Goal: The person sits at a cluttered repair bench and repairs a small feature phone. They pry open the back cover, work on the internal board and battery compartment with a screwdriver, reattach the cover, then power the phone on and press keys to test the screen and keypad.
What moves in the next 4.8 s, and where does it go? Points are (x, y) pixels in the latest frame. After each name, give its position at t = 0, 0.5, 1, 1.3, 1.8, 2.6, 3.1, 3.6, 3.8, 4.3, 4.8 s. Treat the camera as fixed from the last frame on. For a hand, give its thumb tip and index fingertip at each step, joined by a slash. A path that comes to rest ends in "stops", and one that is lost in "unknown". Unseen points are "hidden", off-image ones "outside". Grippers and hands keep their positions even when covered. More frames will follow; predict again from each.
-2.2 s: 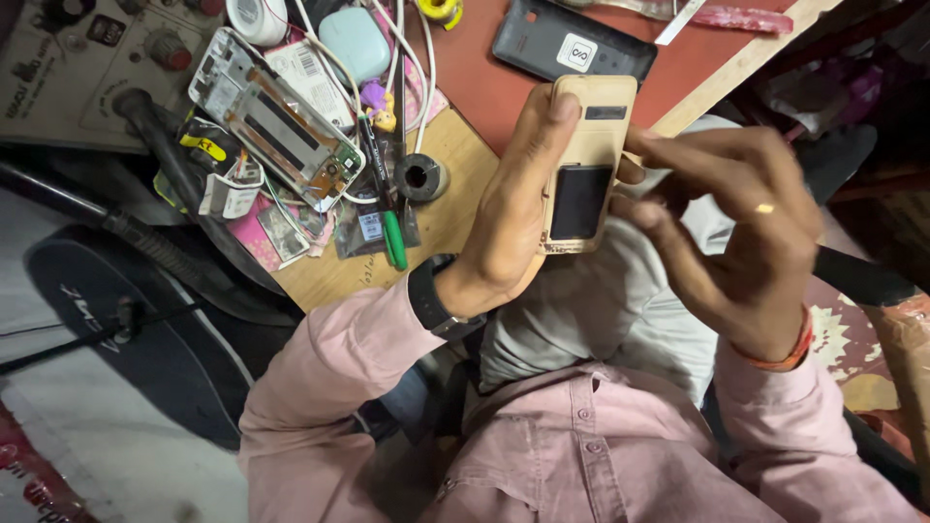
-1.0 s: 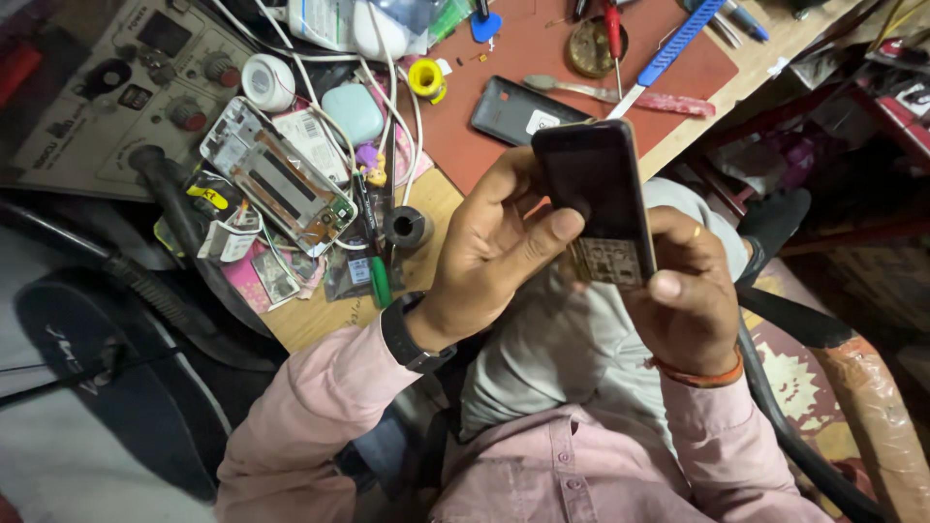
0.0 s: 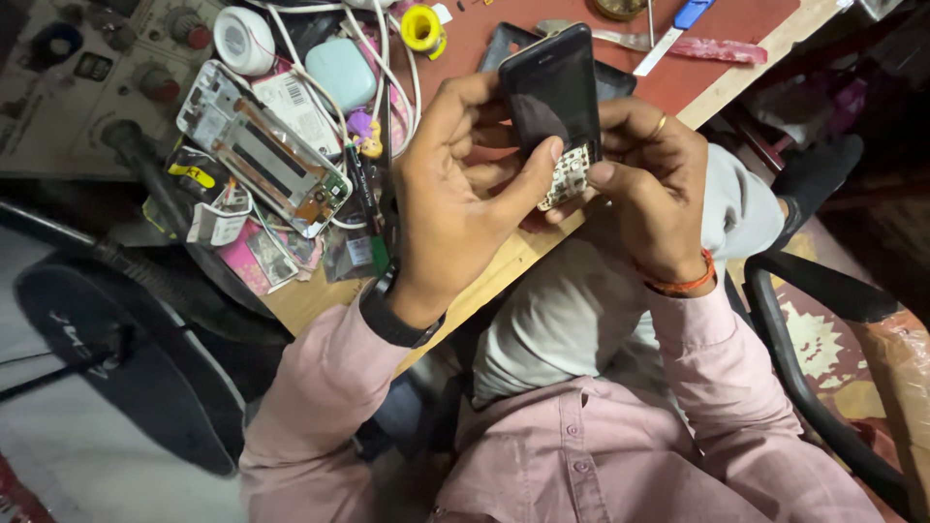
gold and black feature phone: (555, 119) (554, 129) (560, 126) (563, 127) (560, 131) (559, 131) (561, 130) (573, 130) (571, 129) stops
left hand: (553, 146)/(518, 93) (555, 161)/(515, 107) (558, 157)/(515, 105) (562, 159)/(503, 97) (559, 161)/(494, 84) (558, 158)/(493, 93) (559, 157)/(492, 100) (563, 159)/(495, 90) (564, 153)/(493, 92) (563, 151)/(495, 94) (561, 153)/(490, 103)
right hand: (599, 164)/(577, 125) (591, 169)/(581, 140) (592, 164)/(585, 144) (596, 169)/(589, 149) (595, 171)/(591, 150) (594, 173)/(588, 144) (597, 170)/(590, 149) (601, 172)/(601, 149) (601, 170)/(598, 146) (599, 165)/(592, 142) (597, 170)/(591, 137)

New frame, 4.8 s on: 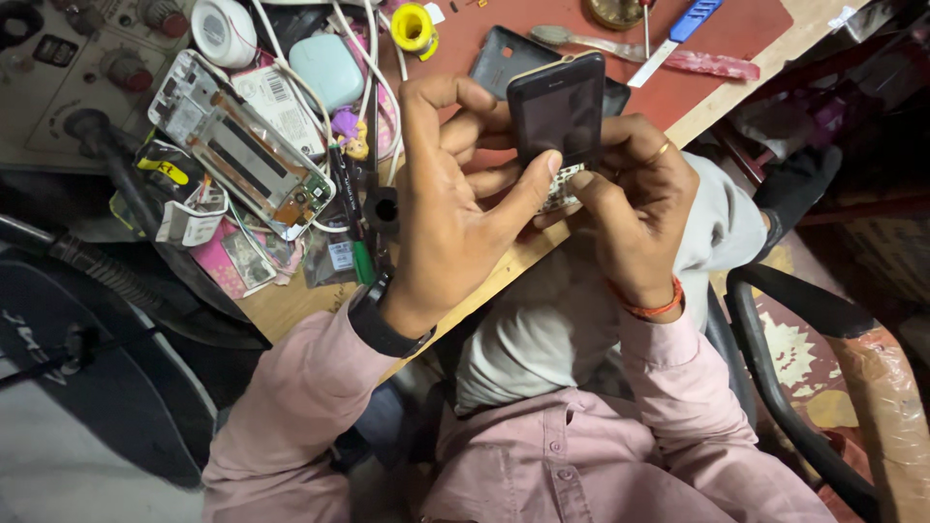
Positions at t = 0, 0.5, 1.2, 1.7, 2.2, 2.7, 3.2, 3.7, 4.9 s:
gold and black feature phone: (558, 135) (553, 137) (546, 134) (546, 132) (551, 130) (524, 104) (498, 112) (506, 113) (522, 151)
left hand: (554, 159)/(484, 106) (549, 159)/(482, 109) (544, 156)/(477, 98) (542, 156)/(476, 98) (547, 154)/(482, 98) (525, 147)/(484, 49) (443, 108)/(531, 71) (433, 106)/(554, 64) (524, 194)/(520, 131)
right hand: (587, 176)/(583, 144) (580, 174)/(577, 148) (577, 174)/(569, 142) (575, 173)/(567, 143) (579, 172)/(574, 143) (532, 189)/(549, 126) (507, 213)/(549, 115) (514, 214)/(551, 118) (524, 246)/(583, 166)

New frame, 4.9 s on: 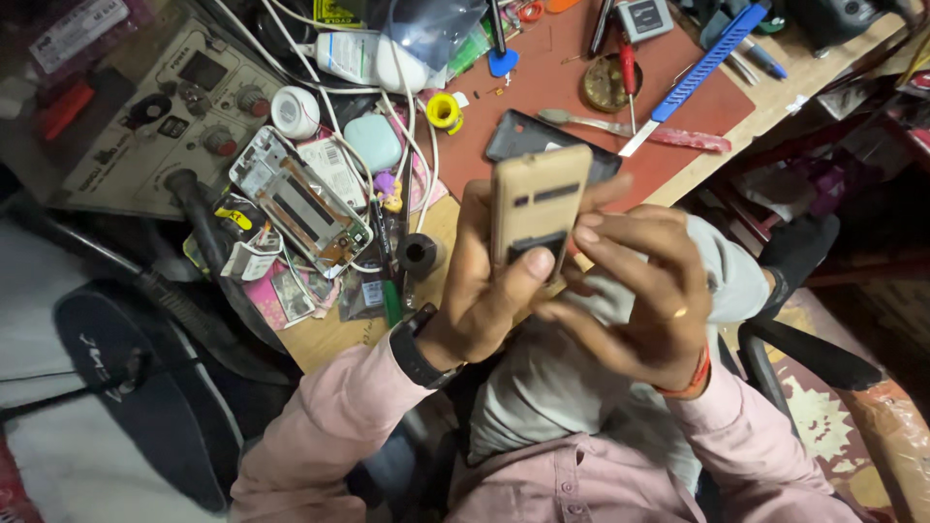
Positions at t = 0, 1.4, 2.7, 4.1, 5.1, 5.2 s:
gold and black feature phone: (536, 218) (550, 219) (508, 196) (533, 229) (543, 234) (543, 232)
left hand: (538, 254)/(535, 201) (542, 247)/(535, 201) (505, 197)/(520, 152) (525, 238)/(540, 182) (549, 256)/(544, 200) (549, 252)/(545, 196)
right hand: (538, 299)/(587, 230) (568, 235)/(614, 189) (585, 194)/(593, 188) (642, 240)/(637, 239) (571, 275)/(610, 232) (572, 270)/(610, 224)

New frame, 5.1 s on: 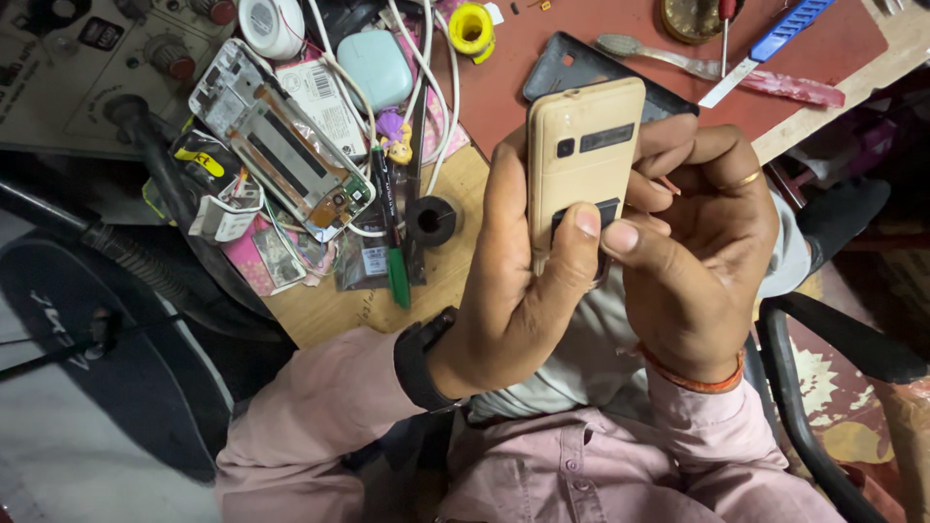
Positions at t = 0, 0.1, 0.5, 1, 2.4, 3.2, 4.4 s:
gold and black feature phone: (581, 182) (581, 179) (563, 143) (656, 126) (633, 119) (639, 111) (629, 103)
left hand: (590, 210)/(588, 137) (590, 205)/(589, 133) (561, 180)/(576, 87) (618, 158)/(598, 18) (606, 155)/(591, 64) (610, 145)/(595, 59) (599, 137)/(585, 65)
right hand: (610, 233)/(662, 182) (611, 227)/(663, 172) (554, 239)/(605, 174) (682, 226)/(692, 129) (654, 159)/(642, 119) (660, 154)/(653, 109) (649, 145)/(639, 100)

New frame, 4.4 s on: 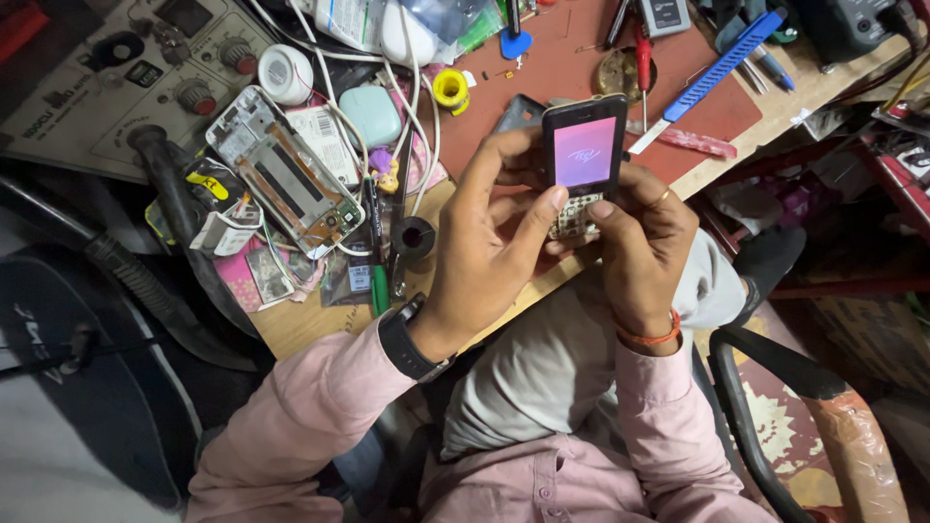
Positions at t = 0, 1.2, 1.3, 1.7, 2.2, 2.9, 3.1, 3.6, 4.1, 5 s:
left hand: (558, 195)/(545, 138) (557, 190)/(548, 144) (556, 192)/(546, 144) (557, 191)/(548, 143) (558, 191)/(550, 143) (562, 193)/(542, 136) (558, 193)/(525, 125) (558, 191)/(531, 127) (559, 191)/(531, 128) (563, 192)/(559, 143)

